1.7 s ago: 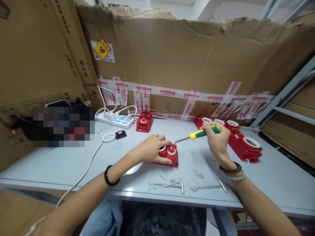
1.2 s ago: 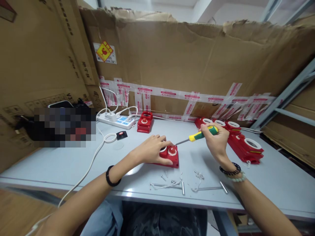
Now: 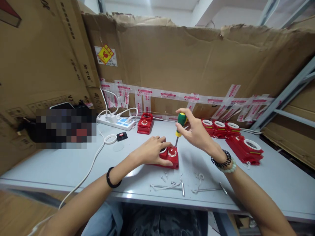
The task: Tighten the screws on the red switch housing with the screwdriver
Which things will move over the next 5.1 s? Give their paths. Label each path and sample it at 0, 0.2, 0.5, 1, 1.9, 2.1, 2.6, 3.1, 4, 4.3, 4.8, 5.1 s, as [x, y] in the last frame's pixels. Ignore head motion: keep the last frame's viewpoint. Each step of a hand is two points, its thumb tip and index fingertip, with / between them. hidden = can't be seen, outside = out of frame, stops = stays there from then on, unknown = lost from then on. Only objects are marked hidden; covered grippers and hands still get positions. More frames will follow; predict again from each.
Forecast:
green and yellow screwdriver: [179, 129] [181, 129] [179, 130] [181, 131] [182, 131] [183, 130] [182, 129] [181, 129] [183, 131] [182, 130] [182, 129] [187, 132]
right hand: [177, 124]/[176, 114] [178, 123]/[179, 113] [178, 127]/[175, 116] [178, 121]/[180, 116] [177, 129]/[175, 118] [178, 126]/[183, 118] [178, 128]/[177, 116] [178, 129]/[176, 119] [177, 121]/[184, 123] [180, 130]/[175, 119] [176, 124]/[183, 121] [183, 125]/[189, 121]

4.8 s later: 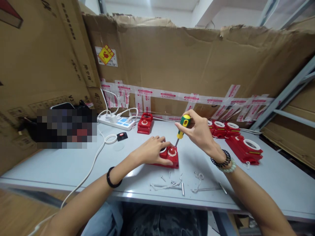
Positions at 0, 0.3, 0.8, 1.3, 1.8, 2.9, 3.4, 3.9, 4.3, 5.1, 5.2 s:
green and yellow screwdriver: [182, 129] [187, 132] [180, 151] [194, 137] [197, 135] [195, 137] [196, 137] [193, 138] [184, 136] [180, 136] [181, 136]
small silver screw: [170, 174] [170, 174] [170, 175] [176, 154] [176, 153] [177, 154] [176, 155] [176, 156] hidden hidden hidden
right hand: [176, 124]/[183, 121] [182, 125]/[188, 121] [177, 146]/[182, 140] [193, 128]/[199, 125] [197, 128]/[202, 124] [194, 131]/[198, 127] [195, 130]/[200, 127] [189, 130]/[193, 127] [181, 130]/[177, 122] [180, 135]/[172, 121] [177, 134]/[174, 122]

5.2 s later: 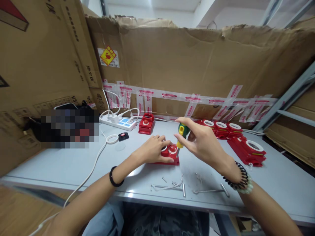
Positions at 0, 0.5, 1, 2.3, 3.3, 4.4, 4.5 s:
left hand: [173, 161]/[171, 146] [177, 161]/[175, 141] [188, 136]/[183, 126] [191, 146]/[184, 135] [187, 141]/[186, 137] [187, 142]/[184, 140] [186, 142]/[184, 141]
right hand: [178, 135]/[175, 123] [175, 134]/[181, 131] [184, 130]/[180, 114] [179, 132]/[183, 124] [184, 132]/[184, 124] [183, 133]/[178, 125] [184, 133]/[181, 128]

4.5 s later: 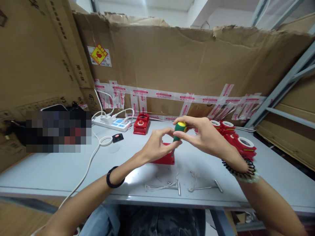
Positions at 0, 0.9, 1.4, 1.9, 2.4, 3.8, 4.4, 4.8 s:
green and yellow screwdriver: [179, 133] [178, 134] [194, 121] [187, 144] [180, 141] [203, 152] [192, 151] [193, 150]
red switch housing: [163, 157] [162, 149] [161, 149] [171, 147] [164, 146] [156, 147] [161, 142] [162, 142]
white cord with metal pin: [204, 187] [204, 187] [204, 187] [204, 187] [204, 187] [195, 189] [190, 187] [191, 187]
left hand: [180, 142]/[178, 140] [162, 156]/[162, 138] [164, 156]/[161, 140] [170, 158]/[177, 137] [167, 151]/[168, 136] [161, 154]/[162, 137] [169, 147]/[163, 133] [169, 148]/[164, 133]
right hand: [177, 133]/[174, 128] [175, 124]/[179, 127] [195, 107]/[206, 113] [178, 157]/[177, 136] [174, 153]/[171, 137] [193, 153]/[193, 155] [177, 154]/[176, 154] [178, 152]/[178, 153]

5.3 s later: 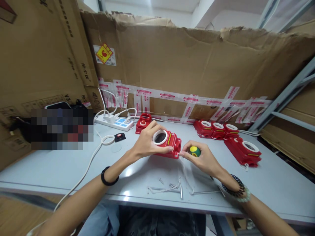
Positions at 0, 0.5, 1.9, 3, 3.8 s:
green and yellow screwdriver: [196, 153] [194, 158] [191, 160] [193, 160] [199, 158]
left hand: [172, 148]/[167, 133] [173, 145]/[166, 134] [171, 139]/[166, 136] [172, 141]/[167, 136] [179, 146]/[173, 135]
right hand: [180, 153]/[183, 153] [183, 155]/[179, 154] [182, 156]/[181, 159] [184, 156]/[181, 156] [188, 156]/[185, 157]

